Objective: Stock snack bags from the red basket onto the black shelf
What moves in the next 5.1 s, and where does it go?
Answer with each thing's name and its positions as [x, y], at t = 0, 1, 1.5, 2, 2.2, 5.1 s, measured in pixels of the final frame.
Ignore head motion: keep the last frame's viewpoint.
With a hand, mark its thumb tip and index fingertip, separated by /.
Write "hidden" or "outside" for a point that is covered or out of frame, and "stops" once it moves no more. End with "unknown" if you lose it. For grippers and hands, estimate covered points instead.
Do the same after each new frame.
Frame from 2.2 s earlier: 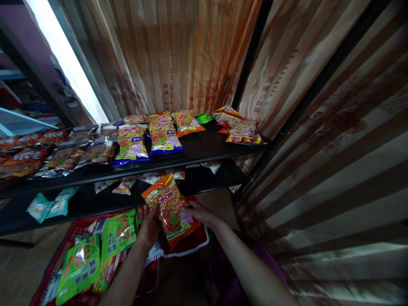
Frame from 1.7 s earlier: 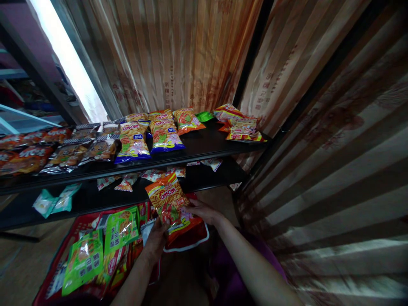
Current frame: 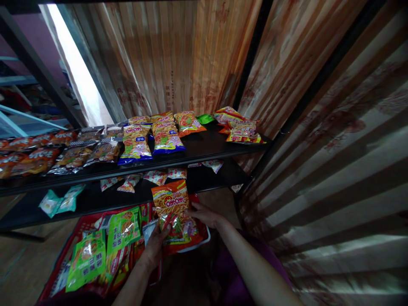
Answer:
orange Mimi snack bag: [175, 214] [175, 220] [173, 210] [184, 211] [182, 209] [168, 215]
right hand: [185, 212]/[180, 206] [186, 199]/[185, 197] [178, 218]/[175, 206] [184, 212]/[181, 213] [186, 210]/[181, 210] [188, 223]/[179, 207]

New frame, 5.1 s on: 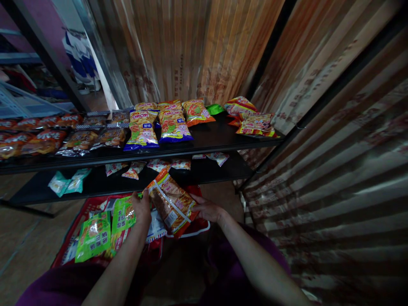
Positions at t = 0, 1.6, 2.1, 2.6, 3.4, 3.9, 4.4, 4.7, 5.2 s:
orange Mimi snack bag: [172, 202] [170, 204] [168, 202] [170, 202] [169, 205] [171, 202] [176, 208] [178, 208] [197, 186]
left hand: [149, 188]/[142, 186] [163, 203]/[176, 200] [161, 202]/[174, 197] [153, 195]/[167, 192] [160, 193]/[163, 190] [156, 183]/[163, 183] [159, 183]/[165, 184] [163, 180]/[168, 183] [188, 192]/[191, 183]
right hand: [192, 212]/[183, 196] [193, 205]/[183, 203] [186, 211]/[180, 200] [184, 209]/[182, 201] [186, 206]/[181, 202] [187, 207]/[182, 202] [189, 210]/[181, 204] [189, 211]/[182, 207] [207, 188]/[200, 186]

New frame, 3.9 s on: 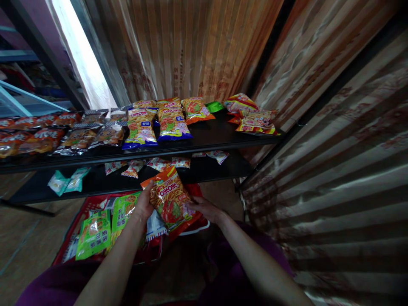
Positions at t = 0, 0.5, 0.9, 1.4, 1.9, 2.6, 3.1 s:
orange Mimi snack bag: [170, 201] [175, 206] [177, 206] [196, 185] [191, 149] [186, 141] [183, 135]
orange Mimi snack bag: [198, 110] [198, 110] [198, 110] [198, 110] [198, 110] [195, 107] [221, 113]
left hand: [156, 182]/[162, 182] [158, 181]/[164, 183] [162, 178]/[167, 182] [186, 191]/[190, 181] [188, 164]/[188, 158] unknown
right hand: [186, 206]/[182, 200] [188, 209]/[180, 202] [188, 209]/[181, 206] [206, 187]/[199, 184] [220, 120]/[217, 119] [190, 113]/[193, 107] [212, 117]/[216, 111]

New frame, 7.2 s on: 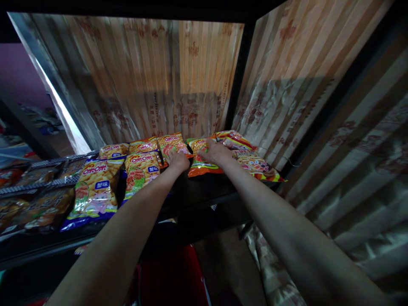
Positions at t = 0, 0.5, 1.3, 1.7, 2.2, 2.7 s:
orange Mimi snack bag: [173, 147] [165, 151] stops
orange Mimi snack bag: [207, 156] [208, 153] [198, 153] [188, 161] [179, 159] [180, 161]
left hand: [185, 159]/[182, 153] [201, 168]/[198, 159] [195, 180]/[190, 164] [192, 190]/[182, 169] [187, 182]/[178, 165] [186, 184]/[180, 166]
right hand: [199, 151]/[208, 141] [203, 153]/[214, 137] [196, 153]/[200, 134] [184, 160]/[190, 142] [179, 159]/[185, 143] [180, 160]/[188, 150]

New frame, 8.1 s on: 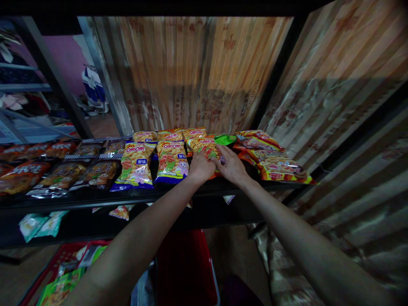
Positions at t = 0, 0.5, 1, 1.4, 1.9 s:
left hand: [211, 160]/[204, 151] [183, 218]/[194, 210] [147, 181]/[153, 173] [147, 188]/[152, 177] [150, 185]/[155, 176]
right hand: [212, 158]/[215, 144] [196, 196]/[190, 181] [175, 183]/[169, 179] [165, 184]/[164, 183] [166, 186]/[166, 186]

